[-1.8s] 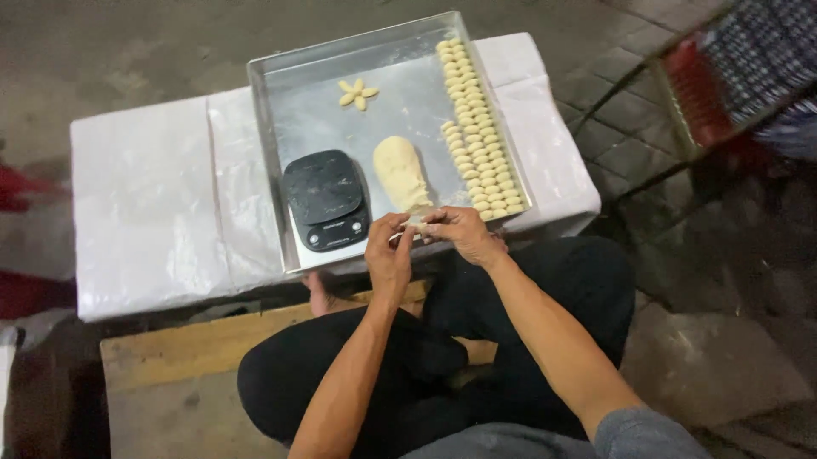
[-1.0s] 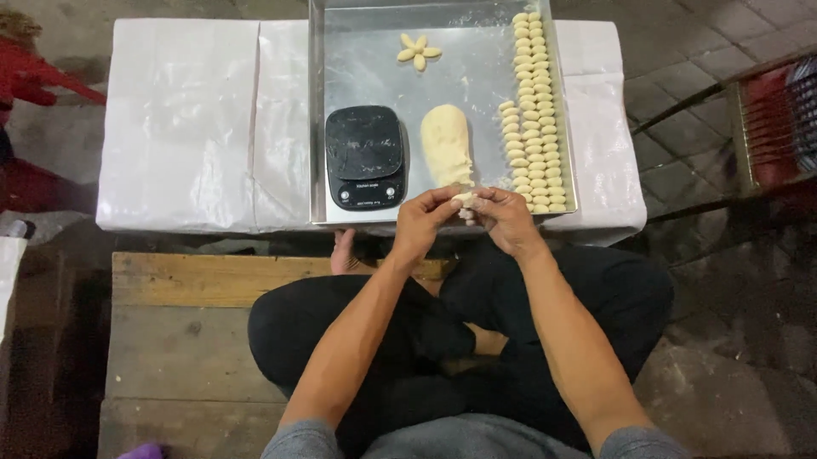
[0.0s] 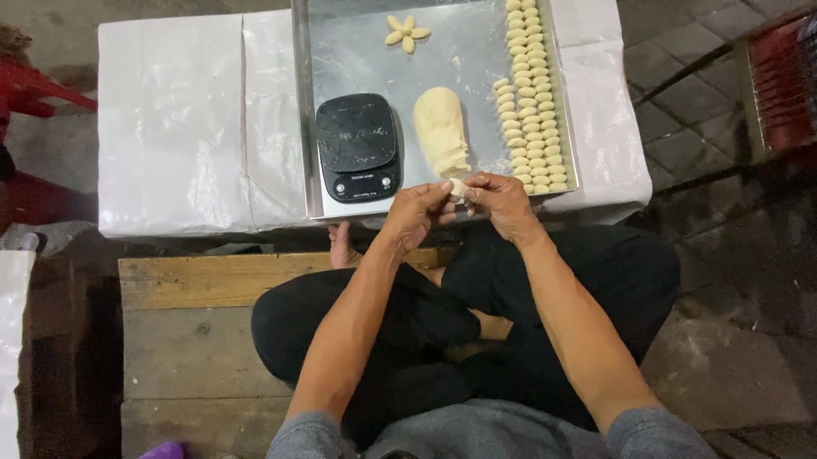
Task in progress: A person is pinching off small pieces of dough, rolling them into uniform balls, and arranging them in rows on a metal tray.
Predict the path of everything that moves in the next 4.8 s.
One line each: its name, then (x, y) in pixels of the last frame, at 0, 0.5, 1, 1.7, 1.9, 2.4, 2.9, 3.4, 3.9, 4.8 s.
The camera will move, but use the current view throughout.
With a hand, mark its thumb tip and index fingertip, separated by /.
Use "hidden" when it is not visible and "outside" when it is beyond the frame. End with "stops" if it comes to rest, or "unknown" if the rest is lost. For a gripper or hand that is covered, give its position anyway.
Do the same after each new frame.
left hand: (450, 185)/(451, 191) (441, 180)/(455, 179) (387, 238)/(380, 169) (419, 180)/(434, 180) (426, 175)/(439, 178) (436, 182)/(440, 183) (439, 187)/(444, 178) (400, 188)/(424, 170) (450, 227)/(431, 195) (392, 182)/(425, 177)
right hand: (465, 192)/(467, 180) (439, 204)/(446, 191) (406, 190)/(421, 130) (320, 269)/(302, 212) (269, 427)/(248, 312) (307, 455)/(284, 418) (402, 270)/(408, 233) (394, 190)/(397, 145) (375, 225)/(369, 166) (386, 227)/(392, 167)

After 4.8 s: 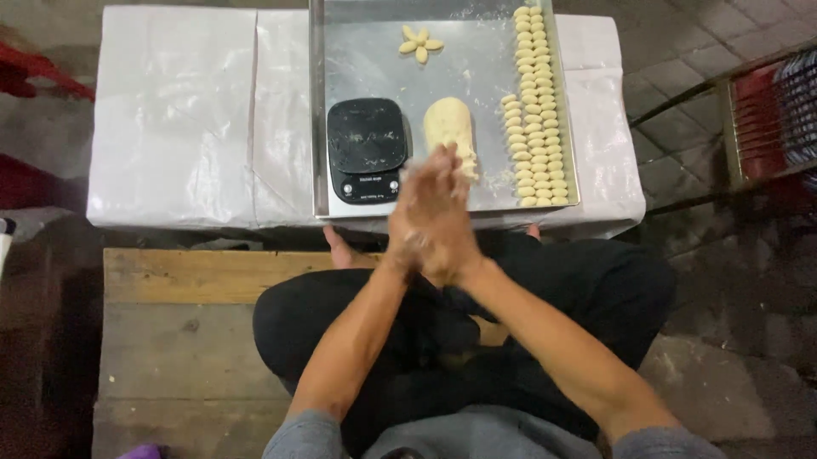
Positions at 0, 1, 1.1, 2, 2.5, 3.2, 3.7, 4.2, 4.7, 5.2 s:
small dough piece: hidden hidden hidden hidden (439, 219) (439, 211) (477, 206) (452, 204) (492, 162) (525, 87)
left hand: (407, 183)/(438, 181) (416, 197)/(412, 160) (448, 199)/(450, 185) (424, 179)/(452, 177) (417, 174)/(461, 176) (392, 172)/(423, 153) (471, 191)/(460, 174) (454, 207)/(447, 194) (503, 170)/(490, 155) (527, 85)/(523, 77)
right hand: (404, 226)/(414, 167) (445, 203)/(451, 166) (440, 202)/(448, 158) (444, 185)/(444, 143) (453, 173)/(460, 141) (437, 214)/(446, 202) (477, 211)/(480, 192) (459, 208)/(457, 192) (569, 137)/(568, 134) (665, 59)/(654, 61)

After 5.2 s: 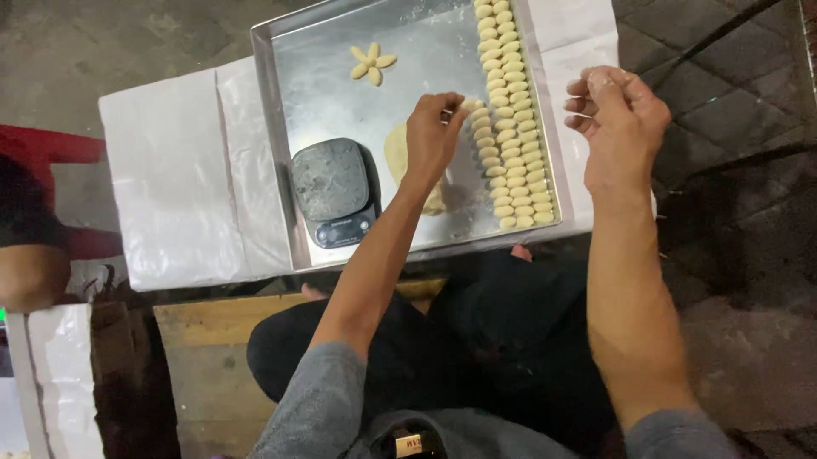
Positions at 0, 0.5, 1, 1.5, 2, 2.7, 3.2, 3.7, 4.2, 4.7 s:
small dough piece: hidden hidden hidden hidden (423, 184) (403, 152) (346, 158) (332, 169) (398, 171) (404, 174)
left hand: (465, 109)/(462, 97) (471, 97)/(462, 104) (396, 167)/(396, 142) (414, 220)/(398, 172) (414, 208)/(399, 172) (402, 181)/(381, 155) (345, 165)/(346, 163) (330, 172)/(326, 174) (395, 181)/(391, 167) (395, 175)/(398, 170)
right hand: (596, 77)/(587, 77) (570, 65)/(561, 60) (456, 168)/(456, 154) (422, 197)/(431, 180) (423, 191)/(422, 181) (422, 159)/(417, 137) (416, 160)/(415, 138) (407, 174)/(405, 159) (407, 179)/(405, 167) (415, 179)/(416, 167)

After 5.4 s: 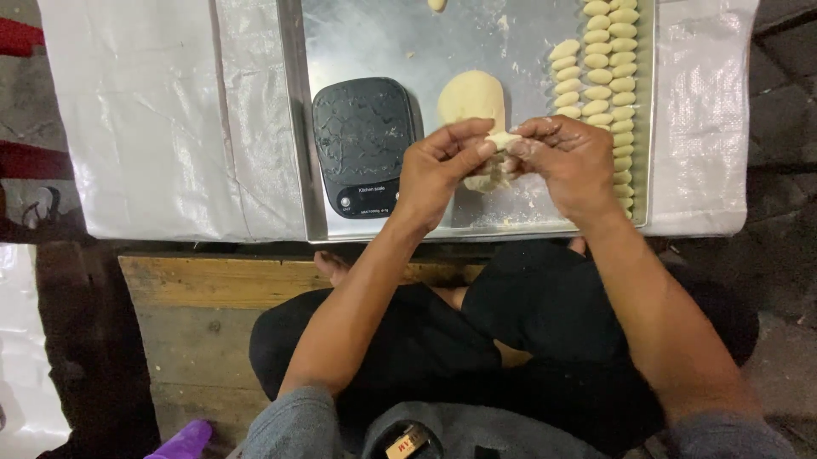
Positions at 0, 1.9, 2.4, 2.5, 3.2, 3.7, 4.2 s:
small dough piece: (502, 140) hidden hidden hidden hidden hidden (553, 60)
left hand: (488, 147)/(486, 128) (471, 179)/(503, 172) (490, 188)/(501, 168) (490, 187)/(508, 175) (504, 180)/(522, 174) (493, 161)/(504, 163) (546, 73)/(553, 49)
right hand: (515, 145)/(520, 135) (522, 185)/(535, 114) (484, 273)/(475, 180) (502, 226)/(509, 132) (524, 196)/(533, 111) (585, 128)/(616, 56) (778, 68)/(795, 9)

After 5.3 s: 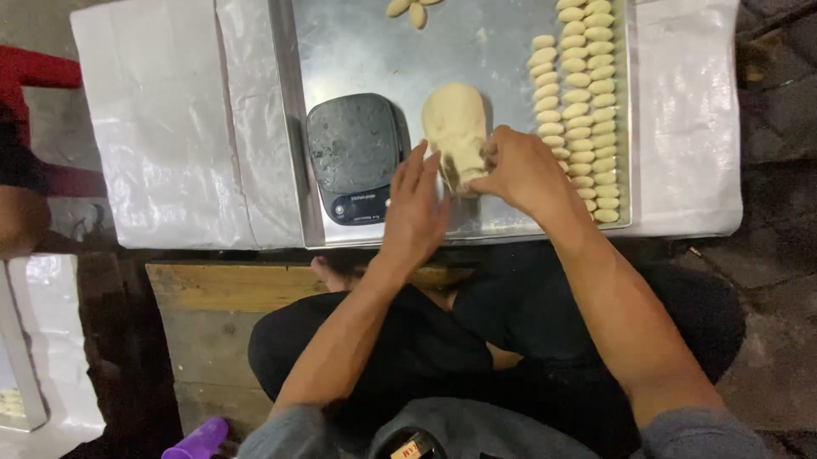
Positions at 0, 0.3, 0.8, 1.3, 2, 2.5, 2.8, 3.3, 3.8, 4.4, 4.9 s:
small dough piece: hidden (487, 169) (482, 172) (480, 132) (366, 141) (365, 150) (358, 150) (358, 150) (358, 150) (383, 151) (426, 183)
left hand: (449, 192)/(443, 147) (466, 205)/(464, 137) (462, 192)/(465, 138) (477, 178)/(456, 124) (371, 141)/(357, 136) (365, 154)/(360, 140) (378, 193)/(330, 157) (381, 247)/(337, 222) (395, 243)/(373, 219) (382, 159)/(383, 150) (459, 208)/(449, 159)
right hand: (472, 186)/(494, 159) (474, 185)/(495, 166) (486, 180)/(489, 174) (495, 134)/(494, 125) (495, 120)/(488, 109) (614, 146)/(598, 141) (647, 214)/(618, 201) (601, 274)/(566, 249) (617, 230)/(579, 215) (525, 220)/(501, 212) (512, 134)/(476, 119)

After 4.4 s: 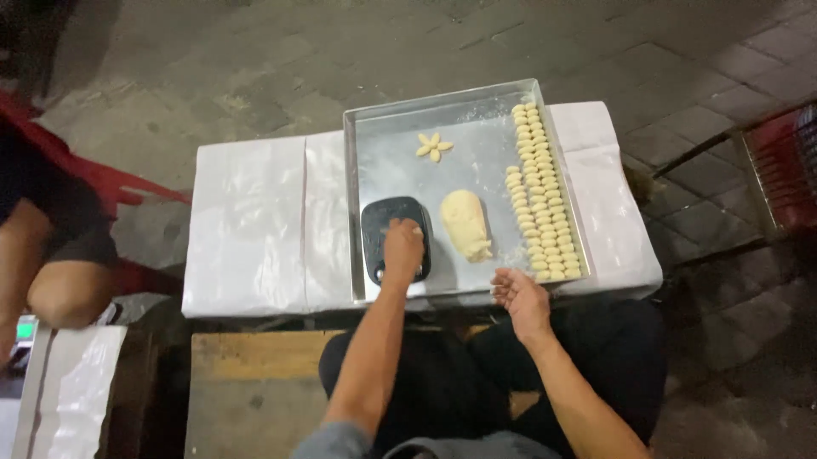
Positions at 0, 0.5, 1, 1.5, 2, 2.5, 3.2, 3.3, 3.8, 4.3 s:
small dough piece: (416, 231) (469, 211) hidden hidden hidden hidden hidden hidden hidden hidden
left hand: (416, 235)/(416, 230) (489, 219)/(481, 199) (451, 221)/(479, 222) (461, 227)/(472, 201) (490, 275)/(487, 279) (434, 210)/(475, 207) (457, 221)/(493, 231) (457, 219)/(492, 228) (446, 230)/(478, 207) (449, 229)/(484, 230)
right hand: (518, 270)/(500, 270) (508, 194)/(488, 191) (444, 226)/(451, 186) (430, 263)/(430, 214) (448, 251)/(444, 197) (438, 254)/(446, 204) (451, 249)/(459, 196) (435, 272)/(443, 216) (427, 284)/(425, 230) (447, 252)/(447, 202)

